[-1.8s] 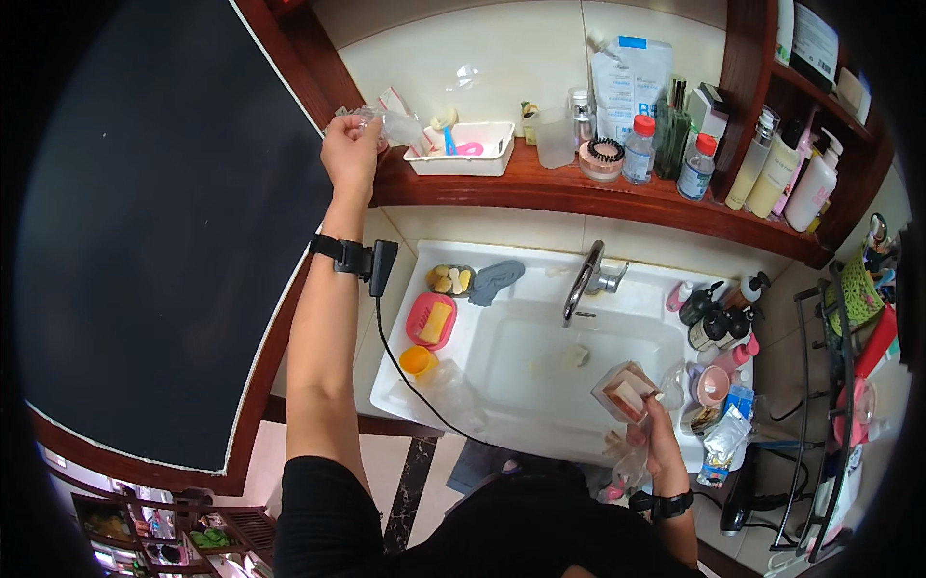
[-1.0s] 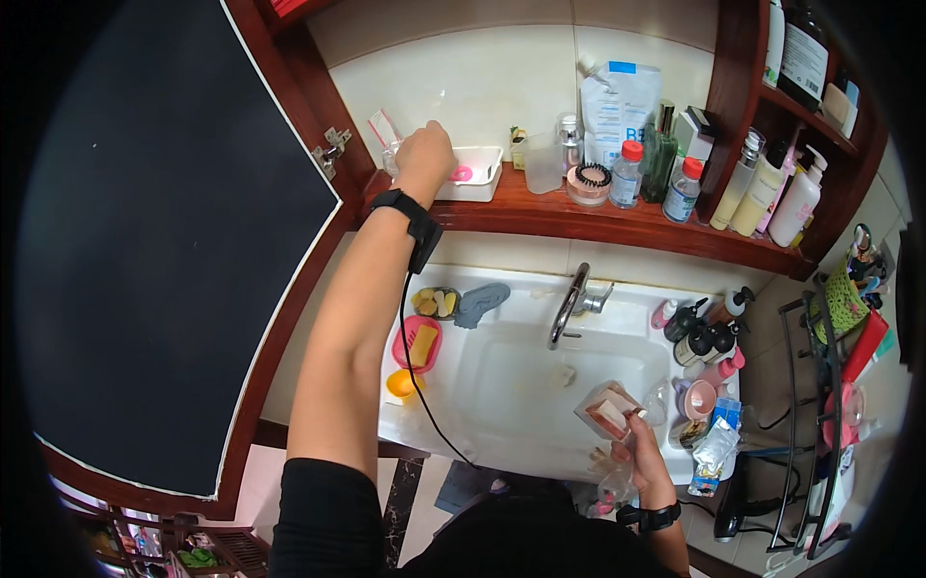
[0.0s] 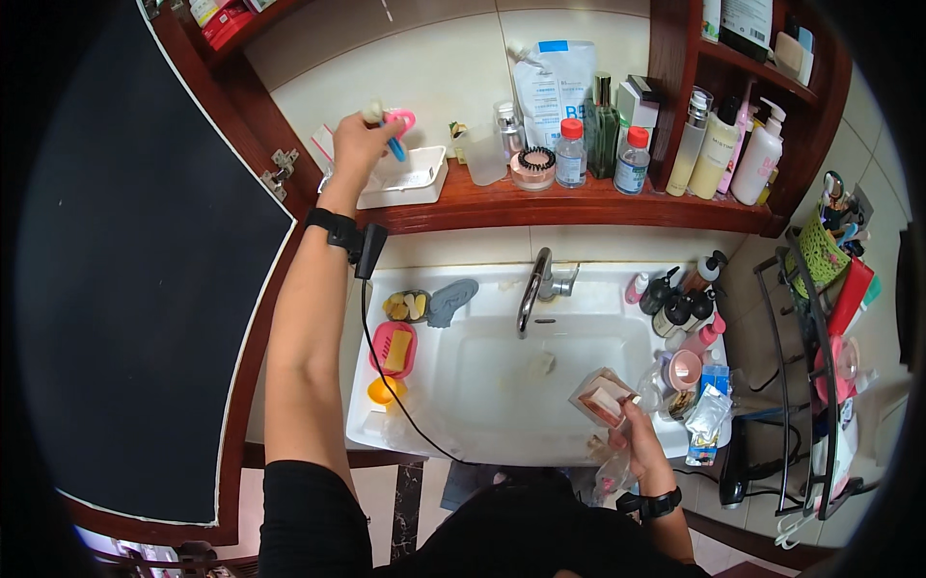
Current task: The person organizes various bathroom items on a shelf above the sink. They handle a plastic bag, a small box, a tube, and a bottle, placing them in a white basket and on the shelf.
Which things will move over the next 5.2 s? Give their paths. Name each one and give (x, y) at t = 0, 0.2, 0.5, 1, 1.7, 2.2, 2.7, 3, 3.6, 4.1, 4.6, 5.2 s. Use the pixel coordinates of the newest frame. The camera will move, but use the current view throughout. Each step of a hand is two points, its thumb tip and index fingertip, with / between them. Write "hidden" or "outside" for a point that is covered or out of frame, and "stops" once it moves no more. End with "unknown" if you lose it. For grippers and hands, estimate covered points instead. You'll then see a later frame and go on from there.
open bandage box: (603, 397) (605, 397) (605, 397) (607, 402) (613, 408) (608, 404) (609, 405) (609, 404) (603, 402) (605, 399) (590, 399) (560, 389)
crumpled clear plastic wrappers: (611, 465) (613, 465) (612, 464) (613, 470) (617, 475) (613, 471) (612, 470) (614, 469) (611, 468) (616, 466) (596, 462) (562, 453)
pink heart-cutout tool: (401, 120) (402, 104) (402, 89) (462, 89) (477, 164) stops
slim blue tool: (395, 147) (406, 134) (409, 124) (412, 124) (444, 70) (456, 112) hidden hidden hidden hidden hidden hidden
cream hair clip: (373, 111) (363, 101) (366, 84) (428, 71) (459, 55) (424, 78) (448, 134) stops
left hand: (403, 126)/(394, 128) (400, 102)/(394, 108) (403, 84)/(408, 91) (448, 104)/(444, 98) (468, 71)/(456, 91) (451, 97)/(450, 91) (429, 114)/(422, 102) (415, 150)/(403, 157) (394, 147)/(389, 162) (416, 153)/(402, 169) (400, 205)/(401, 189) (379, 171)/(386, 157)
right hand: (627, 401)/(612, 400) (626, 400)/(613, 398) (627, 401)/(613, 399) (630, 407)/(615, 405) (637, 412)/(620, 411) (633, 408)/(615, 407) (633, 408)/(614, 408) (633, 406)/(615, 407) (626, 404)/(612, 404) (627, 400)/(611, 401) (612, 402)/(599, 397) (579, 390)/(570, 389)

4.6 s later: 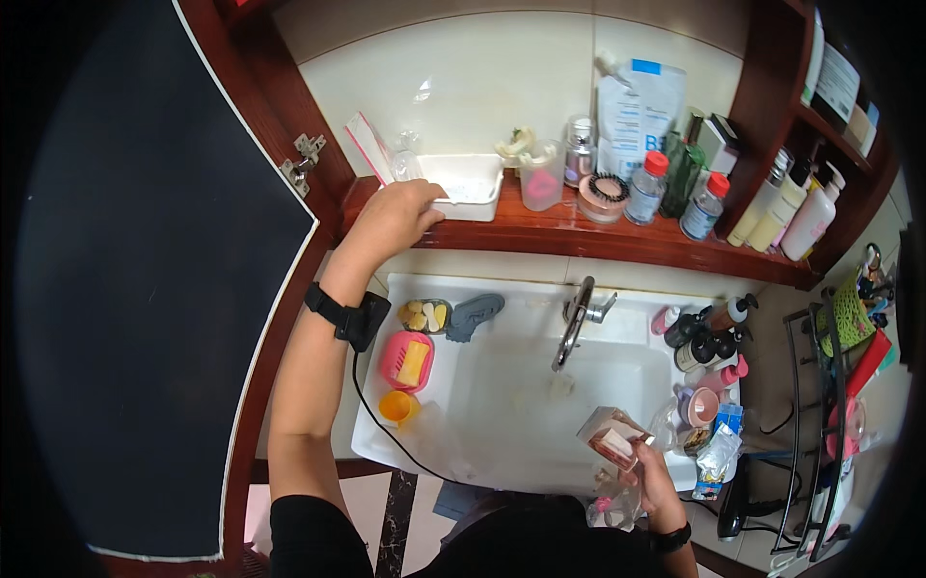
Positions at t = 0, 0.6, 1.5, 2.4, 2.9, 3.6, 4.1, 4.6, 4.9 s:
open bandage box: (615, 436) (589, 427) (577, 424) (544, 449) (543, 438) (549, 407) (558, 412) (544, 416) (517, 418)
crumpled clear plastic wrappers: (615, 499) (587, 492) (644, 383) (610, 415) (608, 408) (617, 382) (625, 390) (612, 387) (586, 388)
thin metal blade: hidden hidden hidden hidden hidden hidden (562, 315) (539, 359) (518, 364)
small slim white box: hidden (430, 168) (542, 325) (550, 383) (551, 373) (559, 363) (572, 364) (566, 370) (540, 367)
left hand: (438, 216)/(439, 198) (420, 176)/(428, 159) (517, 330)/(510, 319) (544, 396)/(544, 380) (534, 368)/(545, 357) (492, 194)/(475, 193) (533, 297)/(530, 293) (517, 352)/(515, 347) (490, 361)/(493, 352)
right hand: (638, 442)/(622, 434) (612, 433)/(597, 426) (621, 436)/(600, 349) (563, 473)/(565, 367) (573, 456)/(570, 364) (581, 418)/(565, 354) (583, 433)/(583, 347) (563, 428)/(566, 353) (543, 433)/(543, 357)

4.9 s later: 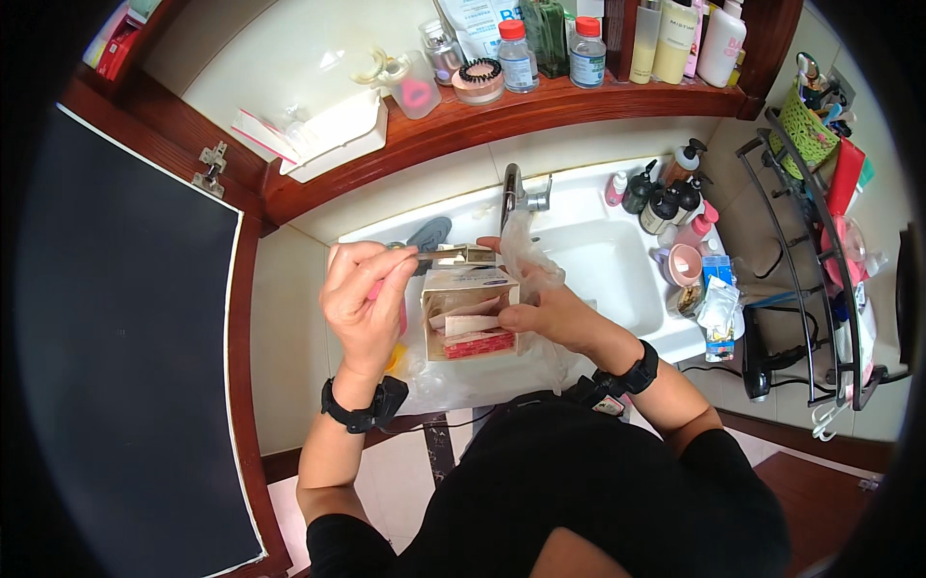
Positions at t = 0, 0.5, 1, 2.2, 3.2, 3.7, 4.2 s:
open bandage box: (470, 314) (453, 321) (456, 327) (454, 343) (446, 347) (464, 323) (483, 323)
crumpled clear plastic wrappers: (530, 263) (509, 277) (514, 276) (508, 293) (498, 302) (515, 279) (532, 282)
thin metal blade: (441, 256) (419, 273) (421, 285) (426, 292) hidden hidden hidden
small slim white box: (475, 256) (456, 265) (457, 269) (450, 283) (444, 285) (270, 198) (268, 185)
left hand: (415, 263)/(411, 252) (390, 284)/(387, 277) (396, 295)/(394, 286) (423, 303)/(410, 279) (431, 287)/(423, 282) (261, 190)/(255, 190) (258, 180)/(254, 177)
right hand: (496, 318)/(480, 248) (475, 336)/(471, 248) (477, 339)/(470, 250) (474, 359)/(462, 264) (465, 370)/(455, 267) (485, 342)/(469, 251) (503, 341)/(486, 258)

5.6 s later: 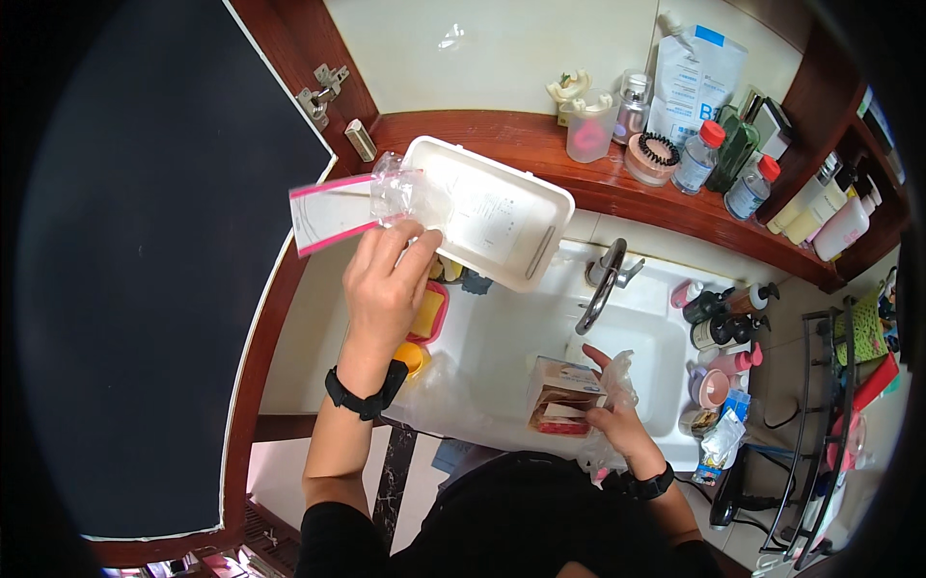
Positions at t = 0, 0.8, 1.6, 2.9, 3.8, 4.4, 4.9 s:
open bandage box: (564, 397) (586, 401) (578, 401) (588, 415) (588, 408) (591, 411) (598, 413)
crumpled clear plastic wrappers: (618, 384) (640, 387) (630, 387) (639, 400) (640, 391) (642, 396) (651, 402)
small clear plastic case: (396, 189) (457, 228) (429, 103) (419, 111) (419, 111) (419, 111) (432, 107)
white plastic basket: (480, 214) (513, 240) (479, 131) (422, 124) stops
flat pink-edged packet: (336, 211) (373, 235) (389, 77) (359, 87) stops
small slim white box: (360, 140) (360, 140) (360, 140) hidden (475, 137) (410, 91) (454, 88)
left hand: (425, 251)/(434, 235) (443, 277)/(459, 261) (435, 142)/(430, 128) (355, 142)/(355, 131) (462, 130)/(462, 117) (397, 86)/(392, 66) (447, 88)/(453, 73)
right hand: (582, 419)/(588, 346) (603, 423)/(603, 358) (602, 422)/(597, 360) (609, 434)/(609, 375) (611, 426)/(607, 367) (613, 431)/(611, 372) (618, 435)/(618, 378)

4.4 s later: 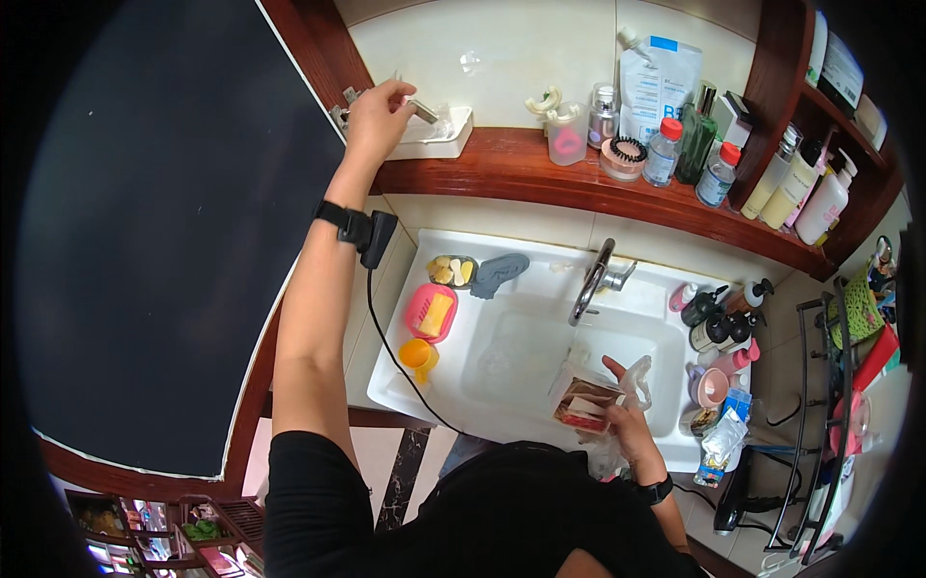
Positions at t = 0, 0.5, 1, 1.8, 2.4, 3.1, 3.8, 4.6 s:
open bandage box: (584, 399) (592, 402) (587, 399) (591, 403) (595, 373) (609, 348) (631, 364) (634, 373)
crumpled clear plastic wrappers: (634, 384) (643, 391) (637, 389) (640, 396) (647, 377) (662, 347) (684, 368) (637, 439)
small clear plastic case: (438, 126) (440, 121) (442, 118) (442, 136) (443, 154) stops
small slim white box: (422, 110) (460, 108) (461, 116) stops
left hand: (413, 107)/(409, 90) (457, 110)/(461, 97) (433, 125)/(429, 107) (392, 96)/(393, 89) (386, 104)/(401, 87) (595, 360)/(609, 328) (597, 380)/(603, 367) (623, 353)/(630, 341)
right hand: (605, 417)/(604, 362) (611, 422)/(611, 369) (607, 417)/(610, 365) (609, 423)/(609, 372) (597, 402)/(627, 339) (628, 347)/(628, 331) (640, 380)/(663, 342) (642, 382)/(660, 355)

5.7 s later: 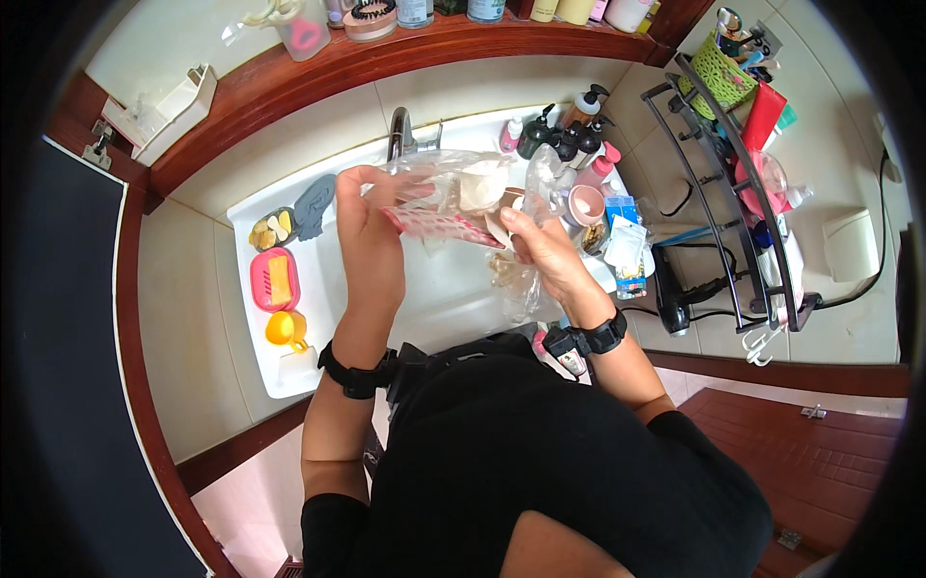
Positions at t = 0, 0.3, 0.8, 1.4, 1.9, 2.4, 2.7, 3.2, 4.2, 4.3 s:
open bandage box: (477, 220) (469, 222) (478, 221) (489, 233) (484, 268) (508, 247) (507, 240) (498, 236) (481, 228) (475, 228)
crumpled clear plastic wrappers: (524, 277) (516, 281) (513, 282) (525, 296) (527, 317) (532, 310) (531, 304) (524, 300) (512, 296) (508, 291)
clear bag with white pads: (446, 188) (452, 184) (391, 181) (390, 191) (436, 204) (494, 209) (497, 200) (485, 195) (466, 186) (459, 183)
pink patterned bandage strip: (431, 224) (374, 304) (374, 304) (374, 304) (374, 304) (374, 304) (374, 304) (383, 314) (341, 309) (326, 305)
left hand: (396, 180)/(391, 174) (424, 182)/(422, 172) (358, 182)/(366, 171) (379, 194)/(355, 182) (425, 193)/(417, 187) (355, 265)/(355, 260) (380, 298)/(382, 293) (372, 310)/(376, 308) (348, 311)/(352, 309) (337, 305)/(340, 301)
right hand: (501, 210)/(503, 196) (490, 210)/(484, 214) (498, 222)/(498, 198) (511, 236)/(506, 190) (509, 251)/(486, 224) (544, 228)/(517, 244) (545, 220)/(519, 235) (533, 218)/(512, 233) (517, 204)/(489, 223) (511, 200)/(483, 221)

